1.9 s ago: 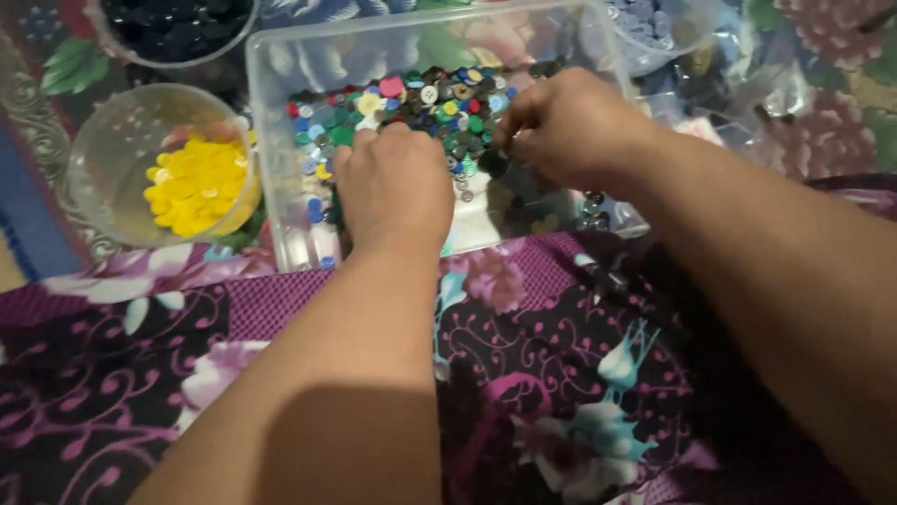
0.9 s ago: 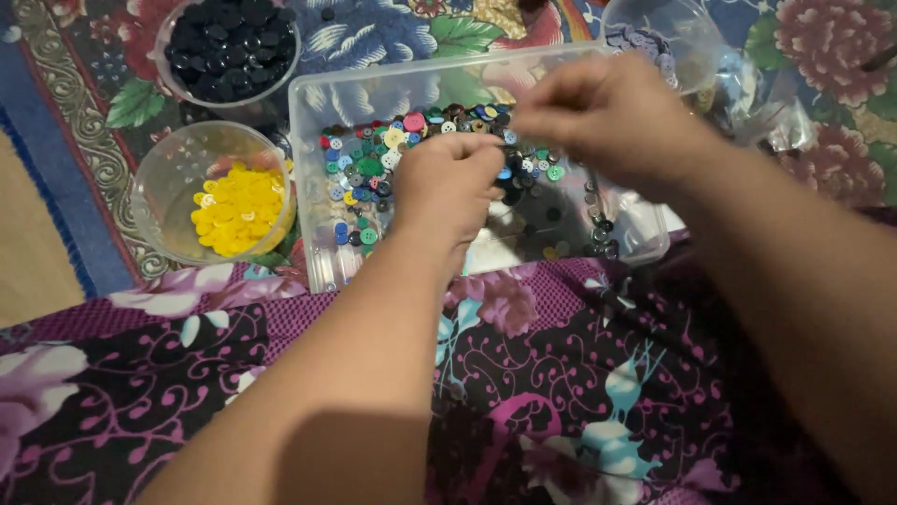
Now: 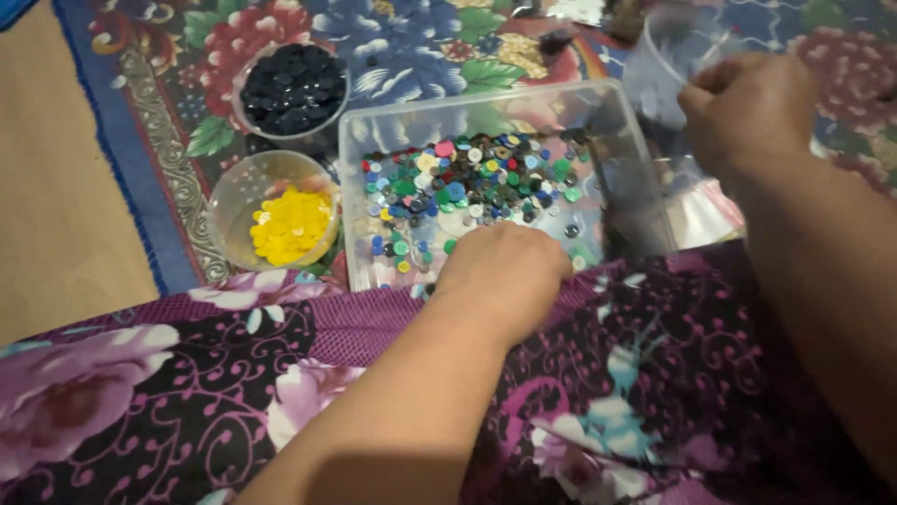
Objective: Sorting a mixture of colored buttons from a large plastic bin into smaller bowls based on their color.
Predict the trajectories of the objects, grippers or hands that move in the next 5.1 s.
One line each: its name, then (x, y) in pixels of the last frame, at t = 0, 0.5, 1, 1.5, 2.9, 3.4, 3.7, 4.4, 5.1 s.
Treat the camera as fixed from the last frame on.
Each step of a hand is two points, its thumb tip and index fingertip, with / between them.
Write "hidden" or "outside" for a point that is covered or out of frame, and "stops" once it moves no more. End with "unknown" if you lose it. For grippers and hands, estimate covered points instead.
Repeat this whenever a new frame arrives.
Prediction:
clear bowl of lavender-blue buttons: (678, 67) (514, 119) (394, 152) (290, 158) (281, 208) stops
clear bowl of yellow buttons: (276, 215) (276, 215) (293, 200) (192, 247) (161, 238) stops
left hand: (531, 289)/(549, 288) (479, 239)/(496, 241) (338, 218)/(335, 225) (262, 255)/(244, 219) (465, 261)/(468, 232) (428, 193)/(428, 187) (433, 182)/(426, 178) (447, 178)/(448, 186) (359, 182)/(351, 184)
right hand: (701, 97)/(703, 95) (555, 176)/(543, 162) (438, 218)/(432, 207) (359, 224)/(360, 217) (510, 201)/(492, 173) (500, 229)/(493, 224) (495, 233)/(495, 233) (512, 199)/(495, 171) (494, 194)/(505, 188)

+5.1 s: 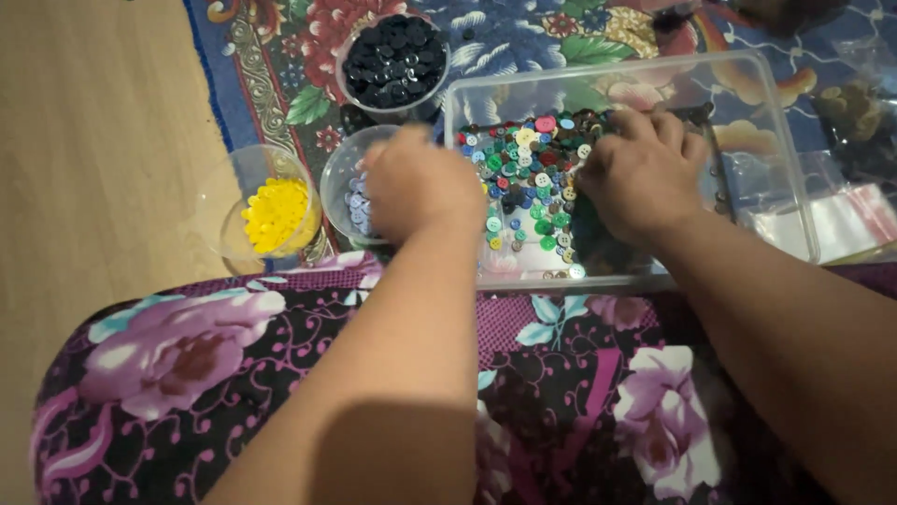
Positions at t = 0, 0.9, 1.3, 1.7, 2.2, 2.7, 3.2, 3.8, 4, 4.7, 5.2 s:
left hand: (444, 158)/(434, 160) (426, 147)/(436, 141) (454, 144)/(463, 144) (489, 180)/(497, 188) (442, 136)/(440, 160) (398, 168)/(378, 173) (540, 191)/(544, 200) (553, 231)/(538, 232) (531, 223)/(521, 229) (386, 171)/(370, 196) (350, 194)/(365, 172)
right hand: (579, 177)/(590, 171) (554, 199)/(529, 160) (528, 180)/(525, 173) (516, 171)/(518, 175) (571, 157)/(574, 121) (594, 218)/(561, 208) (638, 136)/(628, 117) (614, 148)/(620, 141) (571, 192)/(581, 189) (568, 217)/(565, 214) (564, 226)/(557, 220)

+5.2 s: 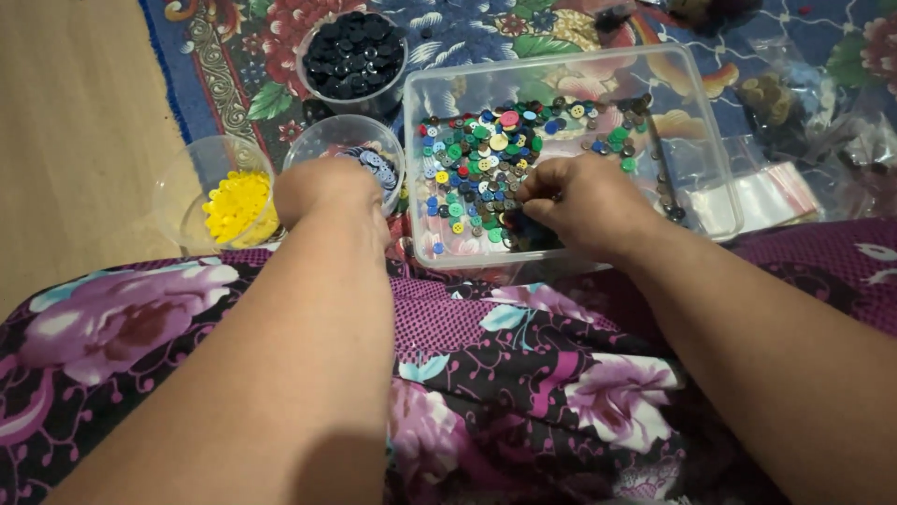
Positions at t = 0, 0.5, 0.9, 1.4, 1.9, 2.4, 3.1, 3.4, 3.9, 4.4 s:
left hand: (317, 181)/(333, 160) (448, 188)/(443, 196) (455, 161)/(452, 184) (478, 191)/(472, 207) (381, 154)/(376, 168) (462, 177)/(477, 180) (497, 205)/(503, 206) (433, 163)/(437, 178) (364, 164)/(357, 171) (501, 197)/(513, 208)
right hand: (528, 211)/(522, 206) (483, 186)/(465, 181) (474, 178)/(469, 182) (498, 193)/(499, 211) (597, 171)/(589, 155) (578, 186)/(573, 177) (513, 196)/(521, 188) (515, 218)/(514, 215) (623, 143)/(615, 132) (570, 187)/(554, 171)

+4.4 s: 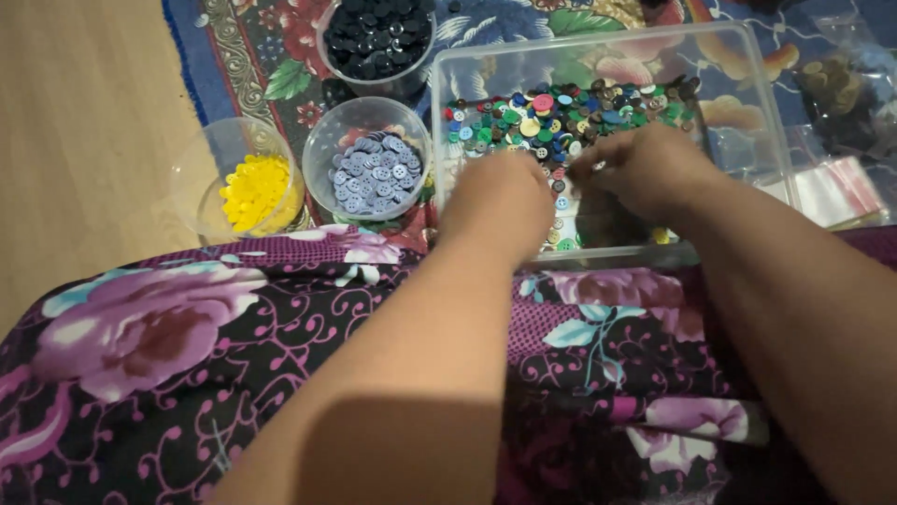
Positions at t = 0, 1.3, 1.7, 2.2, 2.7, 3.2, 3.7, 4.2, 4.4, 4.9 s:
left hand: (526, 190)/(537, 202) (533, 236)/(515, 234) (524, 233)/(520, 236) (527, 228)/(518, 222) (527, 234)/(504, 200) (531, 202)/(514, 178) (539, 202)/(522, 189) (542, 202)/(521, 188) (518, 186)/(521, 189) (534, 175)/(518, 193)
right hand: (597, 179)/(580, 162) (651, 174)/(609, 150) (549, 165)/(522, 117) (621, 174)/(602, 157) (598, 173)/(577, 133) (549, 152)/(525, 111) (556, 149)/(532, 108) (533, 134)/(530, 135) (546, 167)/(554, 173) (540, 191)/(539, 203)

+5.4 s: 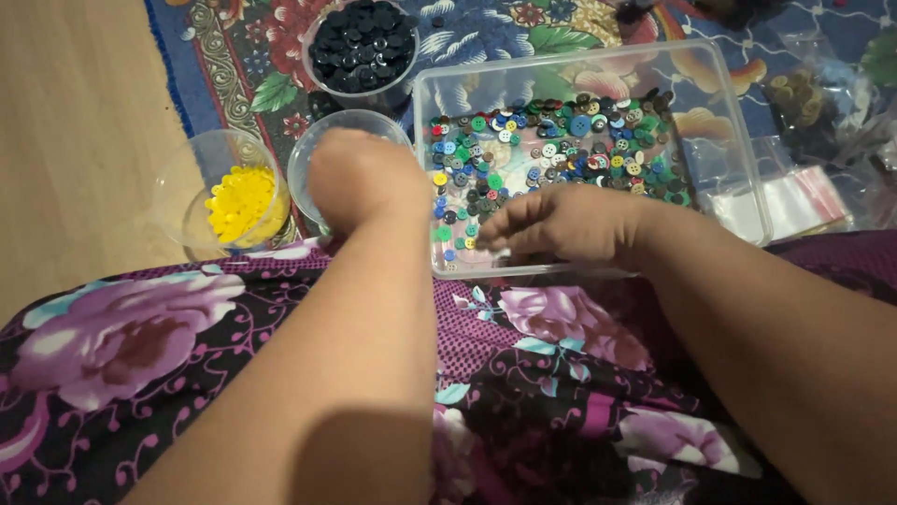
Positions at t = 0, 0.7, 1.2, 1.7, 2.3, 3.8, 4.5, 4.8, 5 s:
left hand: (372, 151)/(370, 163) (478, 175)/(470, 176) (521, 248)/(507, 242) (526, 236)/(521, 232) (522, 243)/(521, 244) (510, 236)/(514, 230) (526, 228)/(523, 226) (500, 190)/(497, 184) (506, 191)/(493, 192)
right hand: (504, 244)/(479, 242) (492, 213)/(473, 196) (590, 200)/(623, 142) (617, 219)/(640, 162) (592, 155)/(596, 134) (536, 193)/(507, 171) (562, 113)/(547, 100) (557, 131)/(556, 124) (573, 124)/(573, 127)

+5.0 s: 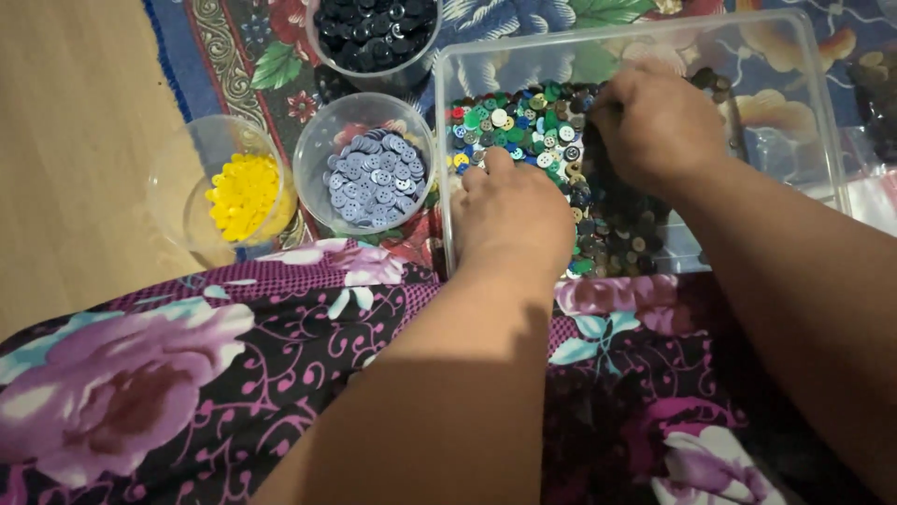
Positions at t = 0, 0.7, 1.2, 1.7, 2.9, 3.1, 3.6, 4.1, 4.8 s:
left hand: (533, 189)/(518, 188) (515, 182)/(518, 192) (541, 147)/(545, 158) (549, 158)/(555, 144) (520, 128)/(527, 139) (510, 136)/(514, 146) (512, 140)/(513, 147) (516, 148)/(516, 157) (521, 144)/(530, 154)
right hand: (607, 114)/(607, 117) (588, 139)/(590, 163) (584, 127)/(588, 156) (564, 136)/(567, 166) (518, 156)/(514, 132) (528, 159)/(530, 145) (523, 135)/(498, 97) (559, 124)/(548, 104) (548, 144)/(555, 145)

